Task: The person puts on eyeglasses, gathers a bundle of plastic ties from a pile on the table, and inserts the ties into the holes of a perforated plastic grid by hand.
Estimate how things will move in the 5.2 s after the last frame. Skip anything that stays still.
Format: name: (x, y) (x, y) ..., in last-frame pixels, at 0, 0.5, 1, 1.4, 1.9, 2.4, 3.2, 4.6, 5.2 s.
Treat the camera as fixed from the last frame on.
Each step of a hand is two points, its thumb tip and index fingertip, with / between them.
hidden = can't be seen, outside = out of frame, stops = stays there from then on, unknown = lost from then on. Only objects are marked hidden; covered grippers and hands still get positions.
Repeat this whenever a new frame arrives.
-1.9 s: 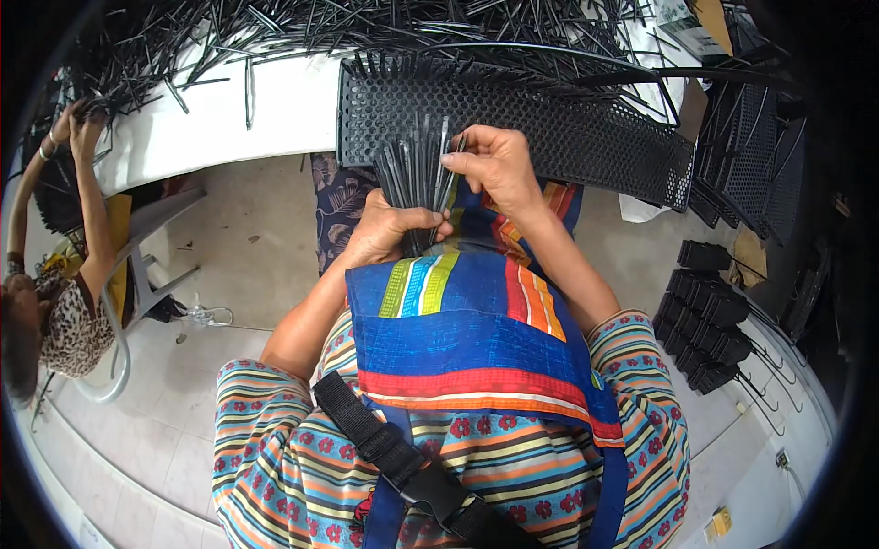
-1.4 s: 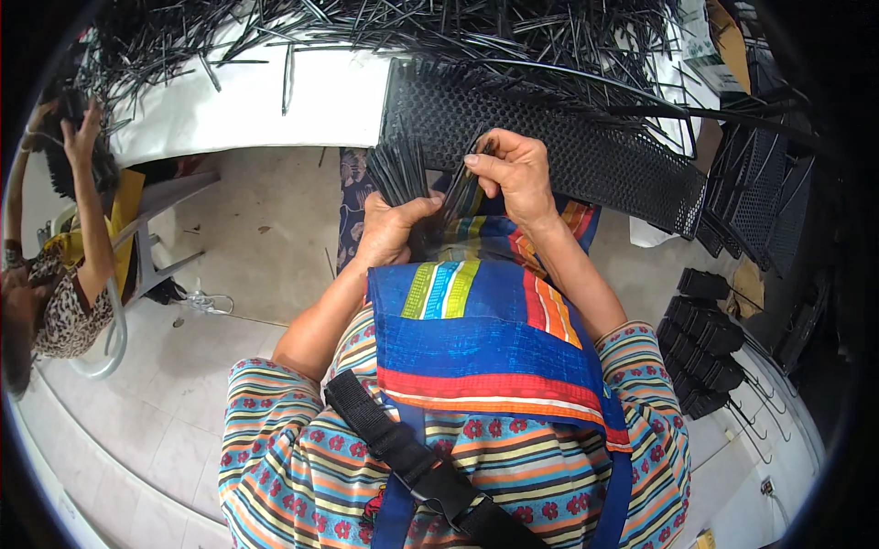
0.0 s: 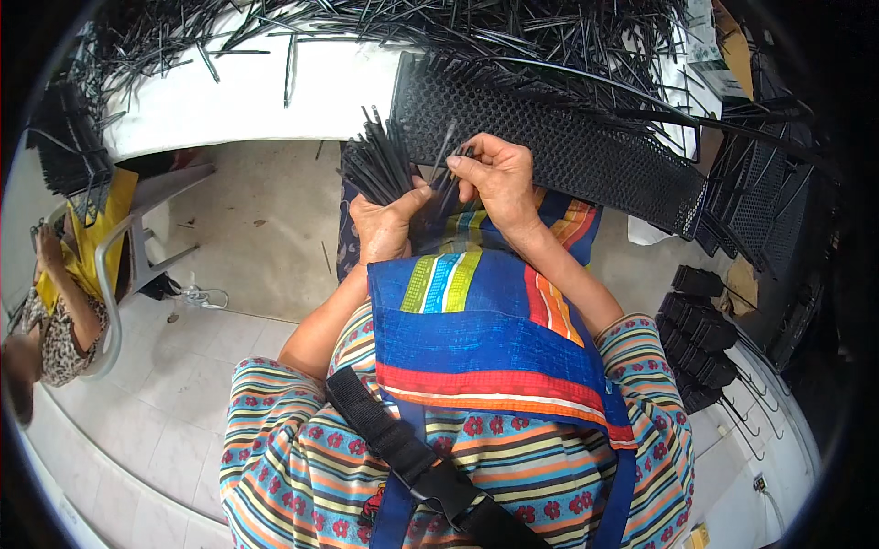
bundle of black plastic ties: (385, 167) (410, 176) (419, 177) (424, 166) (423, 174) (420, 178) (413, 176) (432, 181) (435, 172)
few black plastic ties: (448, 167) (485, 87) (457, 72) (446, 55) hidden hidden hidden hidden hidden
few black plastic ties: hidden hidden hidden hidden hidden hidden (466, 182) (503, 85) hidden
left hand: (425, 189)/(413, 170) (439, 197)/(441, 187) (446, 201)/(448, 198) (448, 210)/(452, 201) (447, 203)/(452, 193) (449, 208)/(449, 188) (451, 199)/(451, 190) (453, 205)/(459, 203) (453, 203)/(455, 212)
right hand: (450, 159)/(453, 164) (498, 83)/(506, 75) (468, 73)/(474, 64) (464, 59)/(464, 53) (434, 50)/(437, 44) (435, 142)/(442, 141) (465, 143)/(468, 149) (517, 84)/(524, 77) (483, 80)/(492, 74)

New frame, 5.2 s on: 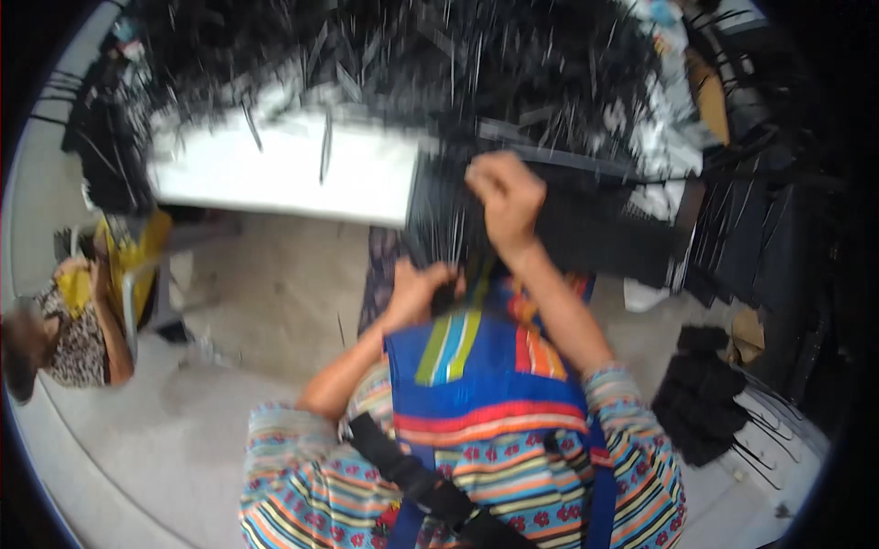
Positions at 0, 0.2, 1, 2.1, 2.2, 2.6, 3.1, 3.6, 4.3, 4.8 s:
bundle of black plastic ties: (439, 247) (434, 244) (421, 242) (436, 252) (436, 252) (440, 251) (437, 245) (448, 262) (435, 255) (442, 251)
few black plastic ties: hidden hidden hidden (486, 171) (486, 171) (461, 162) hidden hidden hidden hidden
few black plastic ties: hidden hidden hidden hidden hidden hidden hidden (475, 243) (498, 179) (496, 171)
right hand: (472, 176)/(479, 170) (454, 169)/(461, 164) (447, 189)/(453, 181) (494, 172)/(497, 167) (495, 173)/(498, 167) (470, 166)/(473, 159) (468, 170)/(469, 157) (474, 226)/(477, 232) (510, 178)/(515, 173) (506, 170)/(509, 165)

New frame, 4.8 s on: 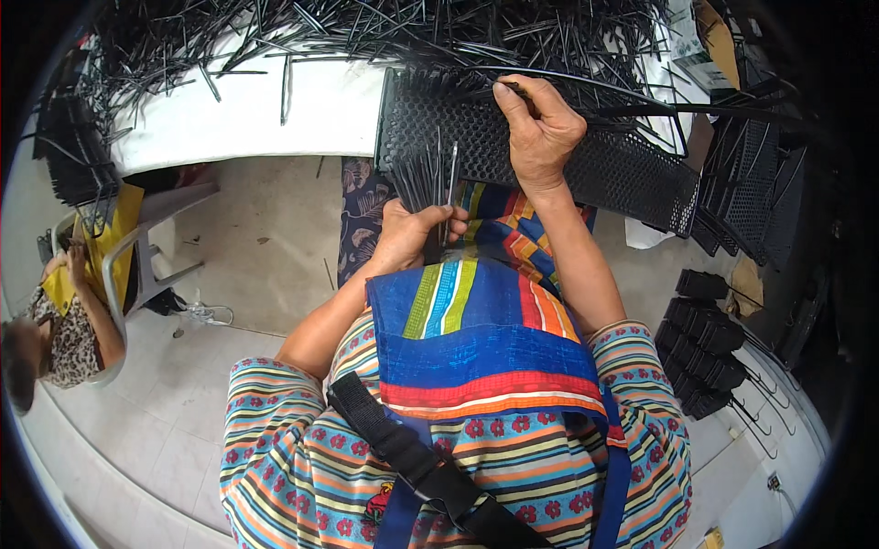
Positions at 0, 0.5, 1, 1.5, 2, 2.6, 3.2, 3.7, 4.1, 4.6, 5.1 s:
bundle of black plastic ties: (424, 185) (429, 185) (429, 187) (428, 187) (439, 192) (427, 190) (446, 194) (448, 191) (459, 185) (441, 186) (431, 189)
few black plastic ties: (486, 88) (494, 94) (493, 103) (464, 79) hidden hidden hidden hidden hidden hidden hidden
few black plastic ties: hidden hidden hidden hidden (466, 180) (508, 96) (497, 94) hidden hidden hidden hidden
left hand: (449, 209)/(455, 204) (453, 210)/(456, 208) (451, 212)/(455, 211) (448, 211)/(454, 208) (462, 211)/(467, 205) (455, 213)/(457, 202) (467, 217)/(470, 209) (470, 211)/(475, 209) (479, 208)/(487, 202) (465, 208)/(473, 201) (458, 210)/(459, 205)
right hand: (498, 86)/(502, 80) (511, 96)/(514, 89) (507, 106)/(511, 101) (473, 85)/(472, 72) (460, 170)/(465, 168) (522, 93)/(528, 88) (511, 92)/(517, 87) (481, 87)/(482, 77) (486, 153)/(485, 156) (472, 176)/(477, 181) (498, 171)/(502, 176)

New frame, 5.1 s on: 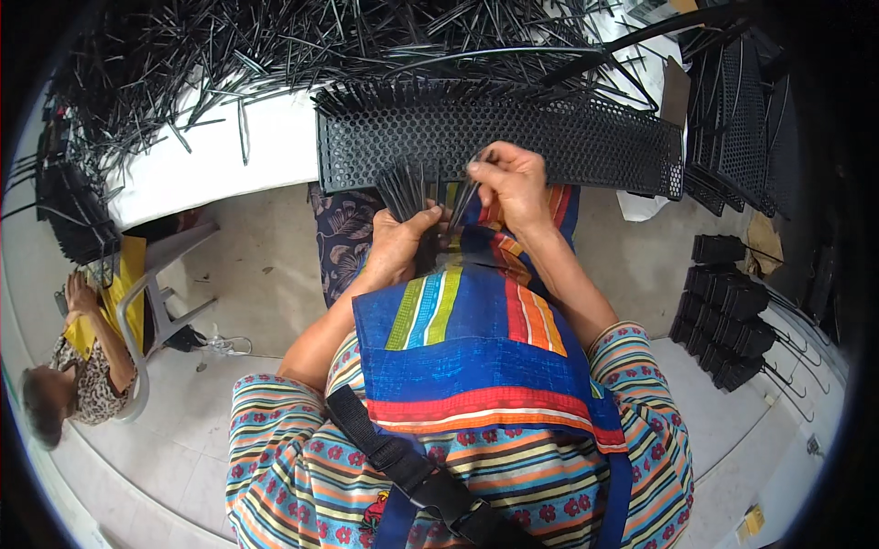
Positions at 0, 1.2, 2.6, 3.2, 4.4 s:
bundle of black plastic ties: (408, 195) (416, 191) (428, 192) stops
left hand: (437, 212)/(439, 206) (439, 219)/(446, 211) (452, 217)/(456, 205) (457, 221)/(457, 201) (448, 210)/(448, 202)
right hand: (469, 165)/(473, 170) (442, 98)/(445, 87) (451, 169)/(457, 174) (461, 171)/(466, 175) (481, 170)/(480, 178)

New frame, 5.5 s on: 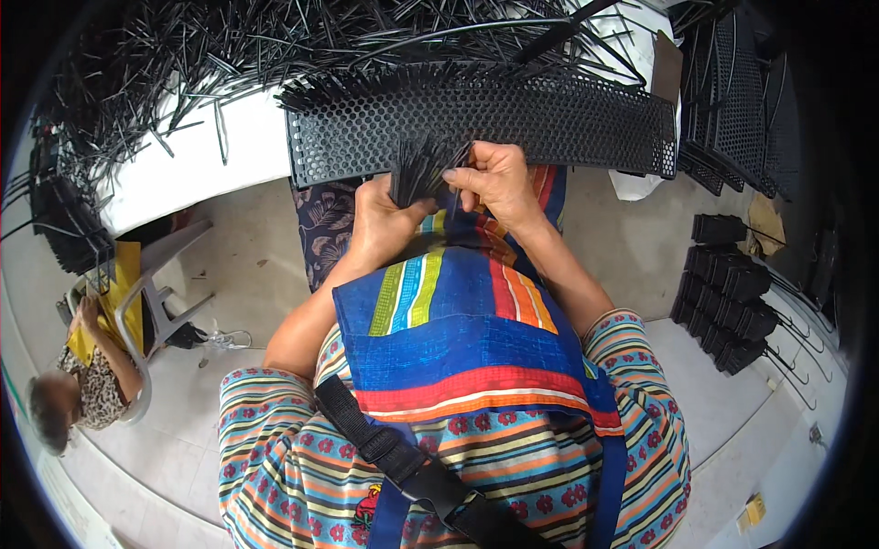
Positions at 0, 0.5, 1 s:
left hand: (432, 199)/(435, 189) (416, 206)/(417, 197) (432, 201)/(430, 188)
right hand: (446, 174)/(454, 179) (431, 173)/(432, 171) (446, 150)/(447, 150)

